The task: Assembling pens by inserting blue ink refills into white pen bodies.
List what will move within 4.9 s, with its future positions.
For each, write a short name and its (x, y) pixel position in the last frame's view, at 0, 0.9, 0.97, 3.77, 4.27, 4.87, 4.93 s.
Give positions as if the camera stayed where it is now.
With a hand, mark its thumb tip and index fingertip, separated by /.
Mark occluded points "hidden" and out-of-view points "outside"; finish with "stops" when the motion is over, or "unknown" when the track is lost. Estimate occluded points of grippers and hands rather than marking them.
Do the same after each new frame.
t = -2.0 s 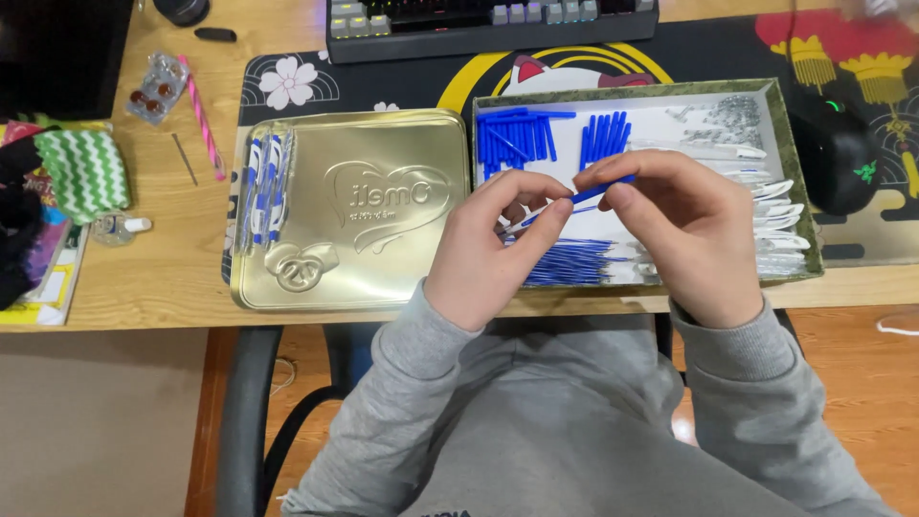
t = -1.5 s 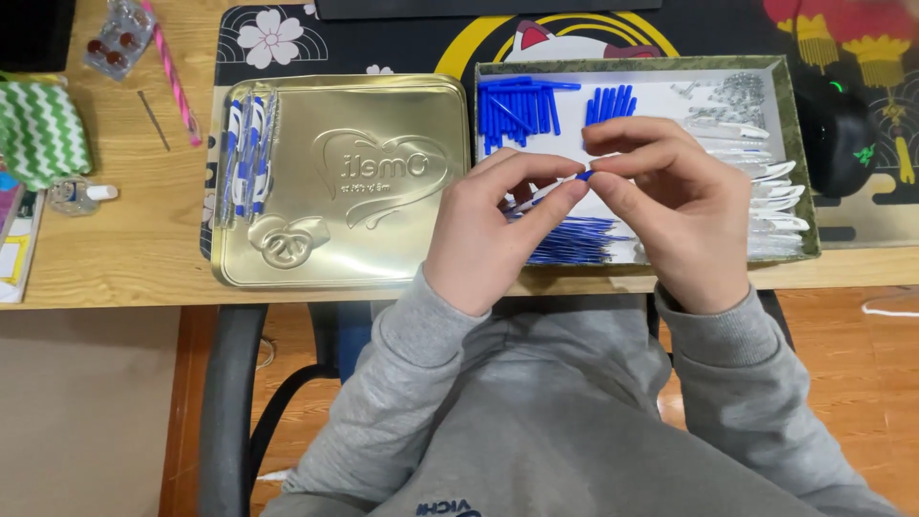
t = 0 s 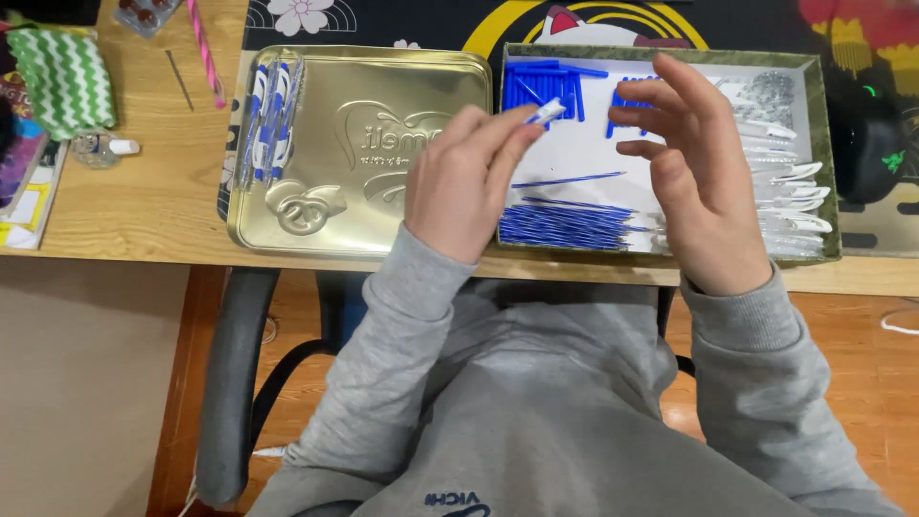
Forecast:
white and clear pen body: (531, 125) (343, 123) (341, 123) (310, 128) stops
white and clear pen body: hidden hidden hidden (573, 138) (580, 147) (593, 152) (593, 155)
left hand: (531, 133)/(533, 107) (343, 125)/(341, 128) (339, 125)/(333, 121) (556, 162)/(564, 120) (566, 171)/(575, 136) (599, 175)/(609, 123) (606, 176)/(610, 130)
right hand: (668, 156)/(659, 68) (892, 91)/(844, 8) (912, 102)/(863, 13) (697, 95)/(720, 96) (732, 98)/(728, 111) (731, 71)/(718, 74) (731, 65)/(722, 69)

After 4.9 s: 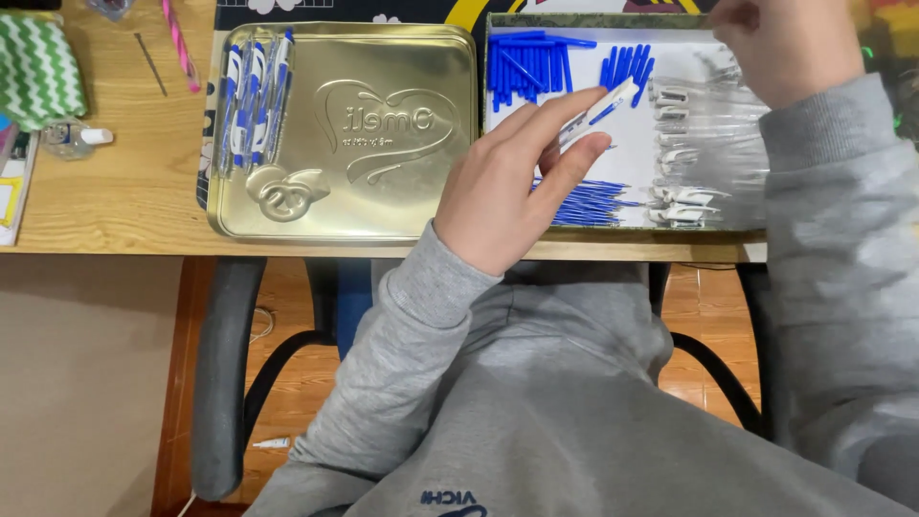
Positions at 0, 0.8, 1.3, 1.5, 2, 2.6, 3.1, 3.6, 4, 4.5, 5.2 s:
white and clear pen body: (582, 122) (563, 126) (558, 129) (550, 131) (539, 133) (539, 133) (537, 134) (526, 138) (501, 135) (493, 135) (530, 149)
thin blue ink refill: hidden hidden hidden hidden hidden hidden hidden hidden (578, 154) (566, 134) (680, 55)
small metal spring: hidden (608, 99) (609, 99) (602, 95) (589, 97) (587, 105) hidden hidden hidden hidden hidden
left hand: (595, 144)/(599, 96) (590, 126)/(594, 93) (584, 125)/(596, 95) (577, 128)/(588, 94) (568, 133)/(571, 105) (565, 127)/(580, 96) (567, 135)/(567, 109) (552, 135)/(553, 115) (530, 127)/(527, 123) (538, 128)/(527, 108) (567, 131)/(570, 130)
right hand: (727, 26)/(717, 31) (610, 80)/(626, 63) (620, 73)/(636, 63) (613, 77)/(623, 62) (601, 82)/(607, 66) (596, 92)/(604, 77) (567, 152)/(573, 146) (562, 191)/(567, 195) (569, 145)/(559, 147) (566, 146)/(561, 138) (633, 76)/(629, 74)

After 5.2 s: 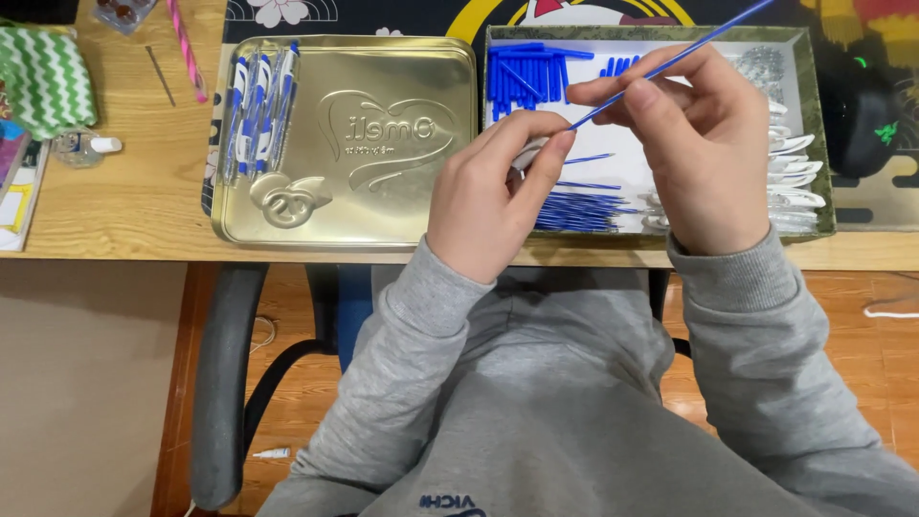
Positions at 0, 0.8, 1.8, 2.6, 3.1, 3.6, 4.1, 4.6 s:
white and clear pen body: (526, 155) (460, 143) (457, 156) (485, 154) (497, 153) (499, 155) (503, 161) (507, 150)
short blue plastic tube: hidden hidden (529, 44) (570, 89) (584, 121) (590, 116) (588, 114) hidden
left hand: (561, 137)/(565, 136) (523, 127)/(517, 132) (522, 136)/(516, 141) (535, 129)/(533, 126) (540, 135)/(544, 118) (547, 145)/(548, 130) (547, 143)/(552, 134) (561, 137)/(558, 120)
right hand: (625, 83)/(622, 82) (534, 110)/(531, 59) (555, 57)/(542, 44) (583, 70)/(587, 61) (558, 127)/(563, 111) (564, 126)/(557, 127) (564, 121)/(563, 115) (582, 133)/(554, 110)

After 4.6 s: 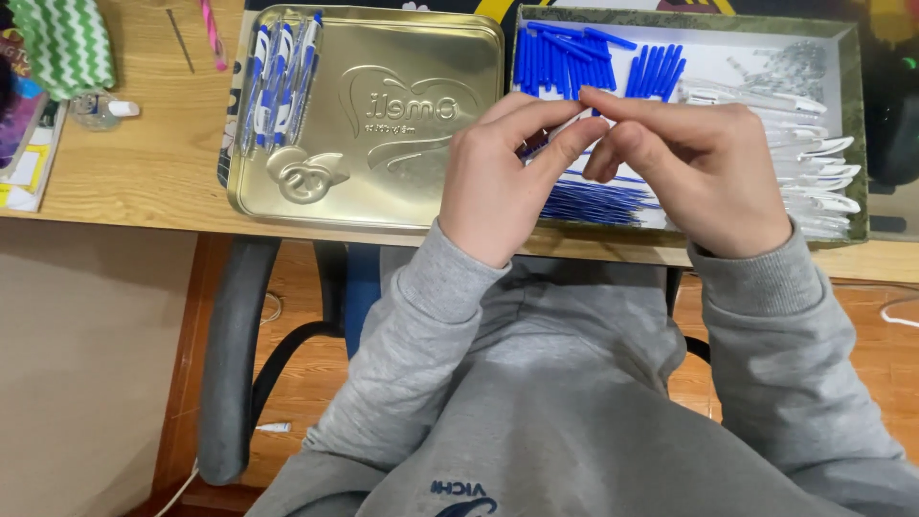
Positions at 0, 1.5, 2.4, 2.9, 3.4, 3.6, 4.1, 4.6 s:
white and clear pen body: (549, 138) (362, 105) (318, 78) stops
white and clear pen body: hidden hidden hidden (760, 109) (628, 118) (573, 105) (479, 129) (485, 168)
left hand: (595, 130)/(592, 113) (346, 121)/(353, 113) (323, 115)/(318, 114) (360, 102)/(362, 89) (589, 151)/(604, 119) (544, 145)/(545, 104) (457, 103)/(460, 100) (503, 128)/(512, 129)
right hand: (617, 127)/(589, 103) (707, 141)/(712, 114) (718, 162)/(714, 146) (736, 120)/(740, 109) (722, 76)/(739, 48) (735, 70)/(727, 66) (756, 83)/(769, 85) (680, 80)/(690, 66)

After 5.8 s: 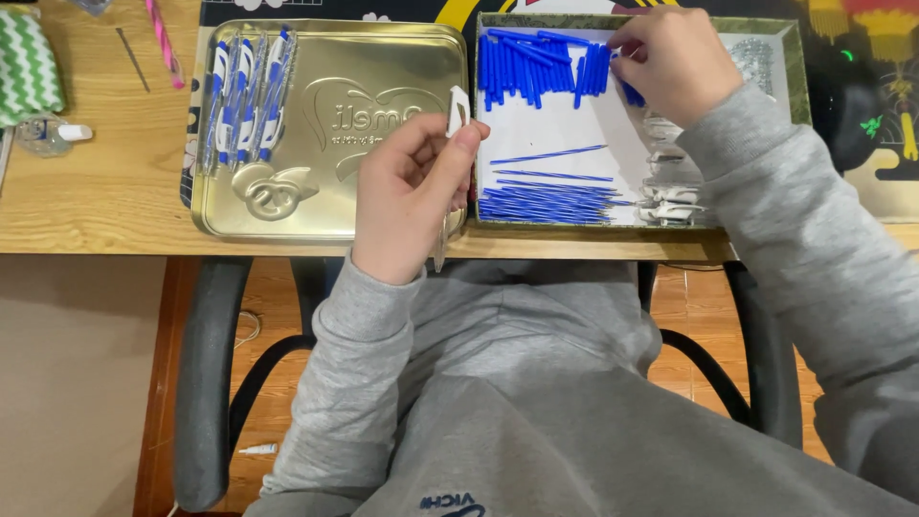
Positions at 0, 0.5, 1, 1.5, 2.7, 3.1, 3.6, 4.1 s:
white and clear pen body: (451, 175) (459, 181) (452, 180) (450, 180) (449, 185) (449, 185) (486, 173) (514, 177)
left hand: (472, 133)/(482, 139) (483, 140)/(490, 149) (477, 139)/(487, 150) (477, 140)/(484, 155) (479, 146)/(483, 159) (480, 145)/(484, 158) (508, 167)/(513, 136) (542, 173)/(548, 152)
right hand: (619, 57)/(613, 49) (689, 66)/(697, 69) (672, 68)/(662, 70) (644, 78)/(652, 76) (663, 59)/(661, 58) (672, 63)/(672, 68) (643, 56)/(641, 32) (572, 145)/(555, 146)

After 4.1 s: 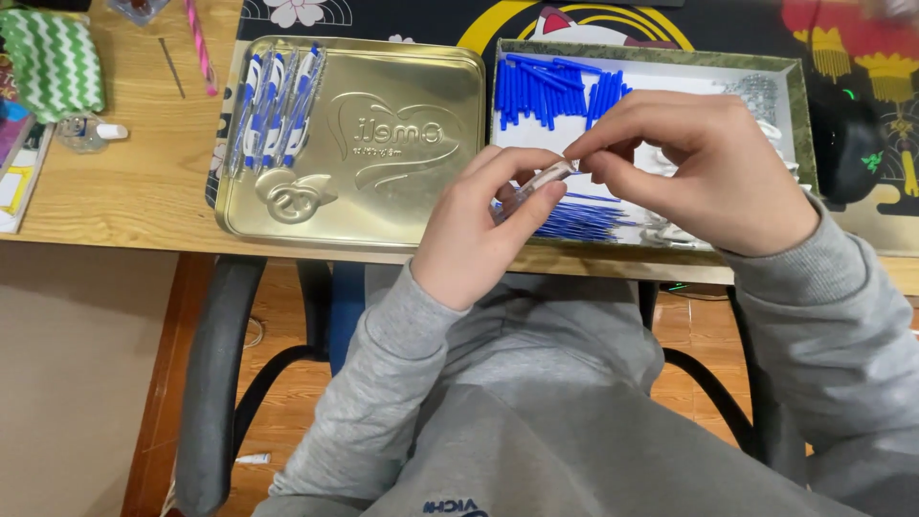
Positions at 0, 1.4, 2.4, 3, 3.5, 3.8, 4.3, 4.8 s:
white and clear pen body: (528, 191) (485, 168) (517, 194) (513, 190) (469, 176) (478, 184) (488, 188) (531, 225)
thin blue ink refill: hidden (566, 175) (633, 93) (633, 106) hidden hidden hidden hidden
left hand: (555, 187)/(561, 169) (517, 176)/(514, 155) (548, 186)/(554, 182) (547, 181)/(545, 190) (503, 161)/(505, 163) (509, 169)/(514, 172) (521, 178)/(522, 178) (577, 220)/(571, 220)
right hand: (585, 163)/(569, 163) (571, 183)/(560, 182) (594, 131)/(614, 105) (597, 128)/(605, 119) (659, 170)/(654, 143) (685, 191)/(684, 168) (688, 172)/(689, 168) (632, 106)/(638, 81)

